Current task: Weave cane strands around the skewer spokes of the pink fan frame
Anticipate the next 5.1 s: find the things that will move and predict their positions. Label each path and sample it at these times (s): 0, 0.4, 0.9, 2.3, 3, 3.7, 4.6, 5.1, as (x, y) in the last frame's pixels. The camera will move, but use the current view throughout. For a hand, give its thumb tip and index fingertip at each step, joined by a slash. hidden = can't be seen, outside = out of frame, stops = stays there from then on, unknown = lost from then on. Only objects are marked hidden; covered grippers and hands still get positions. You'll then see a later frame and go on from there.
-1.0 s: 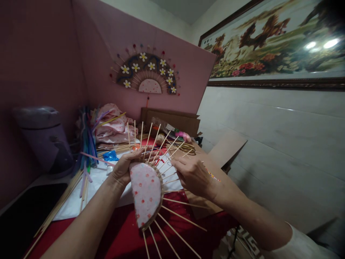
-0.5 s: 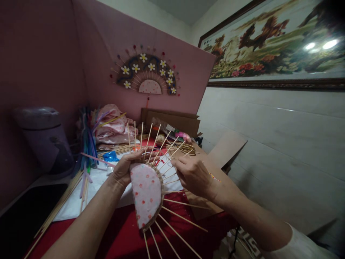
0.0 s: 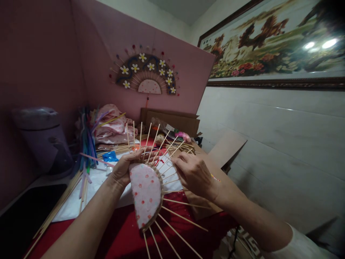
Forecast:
right hand: (179, 166)/(174, 165) (179, 164)/(173, 164) (176, 159)/(173, 158) (173, 156)/(169, 158) (176, 155)/(170, 156) (176, 157)/(171, 159) (176, 158)/(170, 158) (172, 161)/(173, 164)

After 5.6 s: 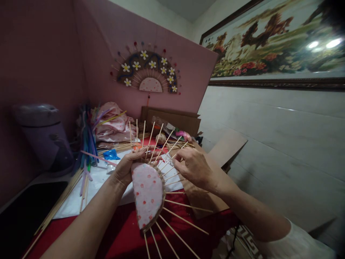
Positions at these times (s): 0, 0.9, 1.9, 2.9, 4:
pink polka-dot fan frame with skewer spokes: (148, 194) (148, 193) (148, 194) (147, 193) (139, 184)
left hand: (148, 152)/(155, 148) (147, 152)/(154, 147) (146, 151)/(153, 147) (146, 151)/(152, 147) (135, 146)/(141, 139)
right hand: (176, 159)/(178, 163) (177, 158)/(178, 164) (177, 159)/(177, 164) (188, 155)/(182, 151) (177, 151)/(178, 159)

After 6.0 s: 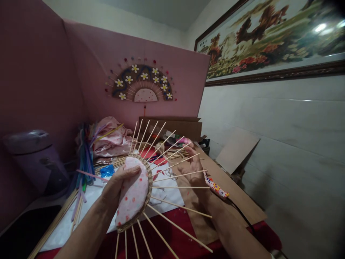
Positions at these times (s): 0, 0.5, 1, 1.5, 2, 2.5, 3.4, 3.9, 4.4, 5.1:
pink polka-dot fan frame with skewer spokes: (135, 190) (133, 189) (132, 189) (131, 188) (130, 187) (129, 187) (127, 185) (127, 185) (129, 184) (133, 186)
left hand: (141, 170)/(140, 169) (140, 169)/(139, 167) (140, 169)/(138, 169) (138, 168)/(137, 167) (136, 168)/(134, 167) (134, 167)/(133, 166) (133, 166)/(131, 165) (131, 166)/(131, 165) (131, 165)/(132, 164) (134, 166)/(136, 168)
right hand: (193, 176)/(185, 162) (183, 167)/(185, 162) (195, 160)/(197, 155) (196, 159)/(196, 155) (175, 175)/(173, 173) (174, 176)/(174, 177) (189, 159)/(187, 157) (189, 159)/(189, 158) (174, 175)/(171, 175) (170, 186)/(170, 185)

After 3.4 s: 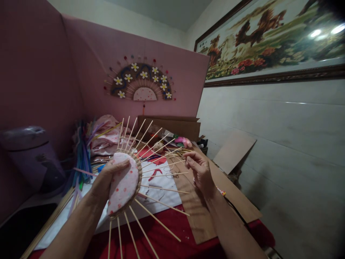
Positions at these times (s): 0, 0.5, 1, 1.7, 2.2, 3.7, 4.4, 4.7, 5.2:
pink polka-dot fan frame with skewer spokes: (125, 183) (124, 183) (127, 182) (131, 184) (132, 184) (129, 182) (132, 183) (133, 183) (135, 185)
floral-patterned hot glue gun: (220, 191) (220, 191) (220, 191) (220, 191) (220, 191) (205, 180) (224, 159) (195, 172) (186, 166)
left hand: (131, 164)/(129, 163) (129, 164)/(129, 163) (129, 163)/(130, 163) (133, 164)/(134, 166) (132, 164)/(134, 165) (130, 161)/(131, 160) (134, 163)/(135, 163) (136, 163)/(135, 164) (138, 164)/(136, 165)
right hand: (188, 158)/(185, 156) (187, 158)/(187, 158) (172, 174)/(169, 174) (168, 185)/(168, 183) (166, 182)/(167, 181) (203, 175)/(203, 167) (220, 170)/(219, 169) (192, 186)/(196, 195) (180, 177)/(188, 195)

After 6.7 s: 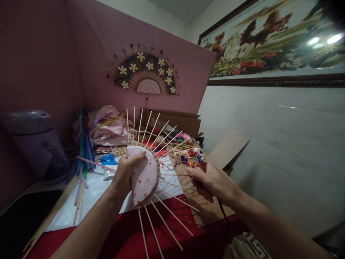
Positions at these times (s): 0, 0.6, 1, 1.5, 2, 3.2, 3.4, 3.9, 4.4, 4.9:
right hand: (187, 167)/(196, 182) (188, 166)/(199, 181) (188, 165)/(199, 181) (188, 165)/(200, 182) (188, 166)/(201, 183) stops

